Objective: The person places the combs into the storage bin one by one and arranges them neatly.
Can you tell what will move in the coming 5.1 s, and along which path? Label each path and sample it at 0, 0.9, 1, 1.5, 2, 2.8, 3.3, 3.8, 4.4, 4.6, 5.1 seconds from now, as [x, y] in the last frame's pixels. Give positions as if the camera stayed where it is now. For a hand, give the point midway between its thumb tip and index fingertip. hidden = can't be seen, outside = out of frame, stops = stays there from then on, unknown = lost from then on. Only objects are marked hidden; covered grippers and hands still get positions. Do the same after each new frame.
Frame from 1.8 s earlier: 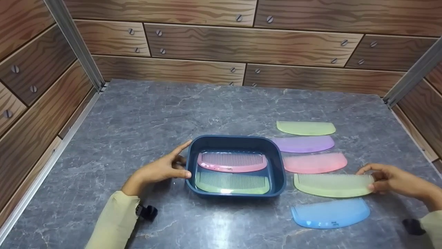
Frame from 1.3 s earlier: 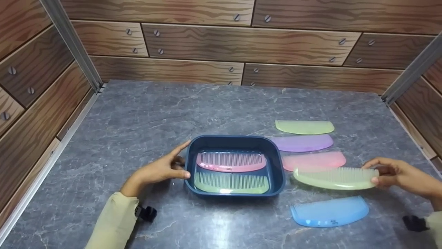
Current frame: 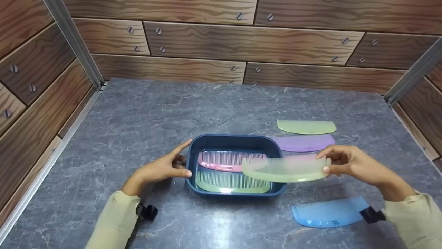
light green comb: [285, 169] [244, 175] [242, 176] [235, 179] stops
right hand: [324, 167] [281, 171] [278, 172] [268, 175] [269, 177] [271, 177] [270, 175] [280, 172] [311, 174] [320, 179] [335, 192]

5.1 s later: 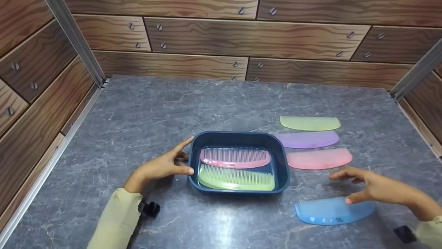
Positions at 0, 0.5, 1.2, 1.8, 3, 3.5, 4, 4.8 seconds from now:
blue comb: [334, 211] [334, 211] [334, 210] [335, 210] [341, 208] [336, 196] [330, 183] [293, 164]
right hand: [339, 189] [354, 197] [361, 203] [361, 206] [371, 209] unknown

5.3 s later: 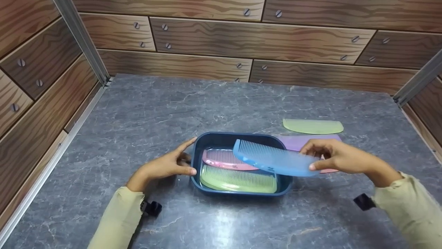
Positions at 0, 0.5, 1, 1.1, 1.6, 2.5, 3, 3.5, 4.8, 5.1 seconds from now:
blue comb: [276, 158] [260, 155] [249, 157] [247, 158] [243, 158] [240, 157] stops
right hand: [309, 165] [291, 159] [278, 159] [275, 159] [270, 159] [267, 157] [268, 154] [275, 148] [325, 150] [331, 154]

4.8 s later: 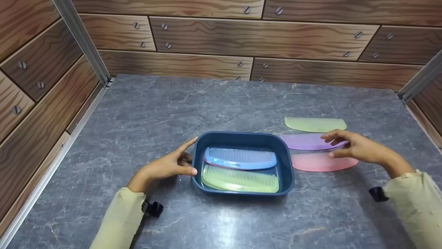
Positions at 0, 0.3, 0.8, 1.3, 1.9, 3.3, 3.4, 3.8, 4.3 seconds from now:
pink comb: [323, 163] [323, 163] [323, 163] [323, 163] [326, 163] [329, 163] [331, 164] [333, 163] [337, 155]
right hand: [328, 149] [334, 153] [342, 156] [346, 159] [349, 160] [359, 164] [360, 162] [364, 159] [366, 154]

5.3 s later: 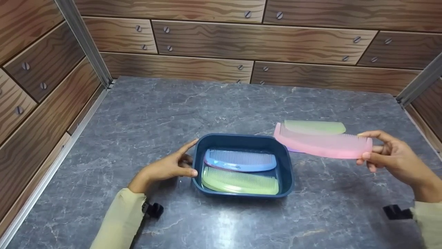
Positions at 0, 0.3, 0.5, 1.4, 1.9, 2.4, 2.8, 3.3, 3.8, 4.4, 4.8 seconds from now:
pink comb: [323, 144] [311, 145] [300, 148] [259, 166] [248, 173] [243, 176] [244, 178] stops
right hand: [363, 149] [350, 150] [340, 151] [297, 163] [284, 169] [277, 172] [280, 173] [282, 172] [291, 169] [309, 161] [317, 155]

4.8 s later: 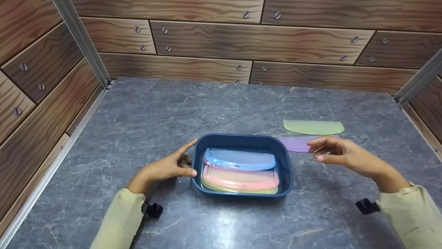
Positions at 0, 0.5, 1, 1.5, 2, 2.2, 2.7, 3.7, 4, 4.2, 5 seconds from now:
purple comb: [298, 144] [298, 144] [298, 144] [298, 144] [298, 144] [298, 144] [298, 144] [312, 141] stops
right hand: [316, 154] [323, 151] [339, 147] [347, 144] [344, 144] [342, 143] [338, 142] [336, 144] [335, 144] [335, 144] [339, 147]

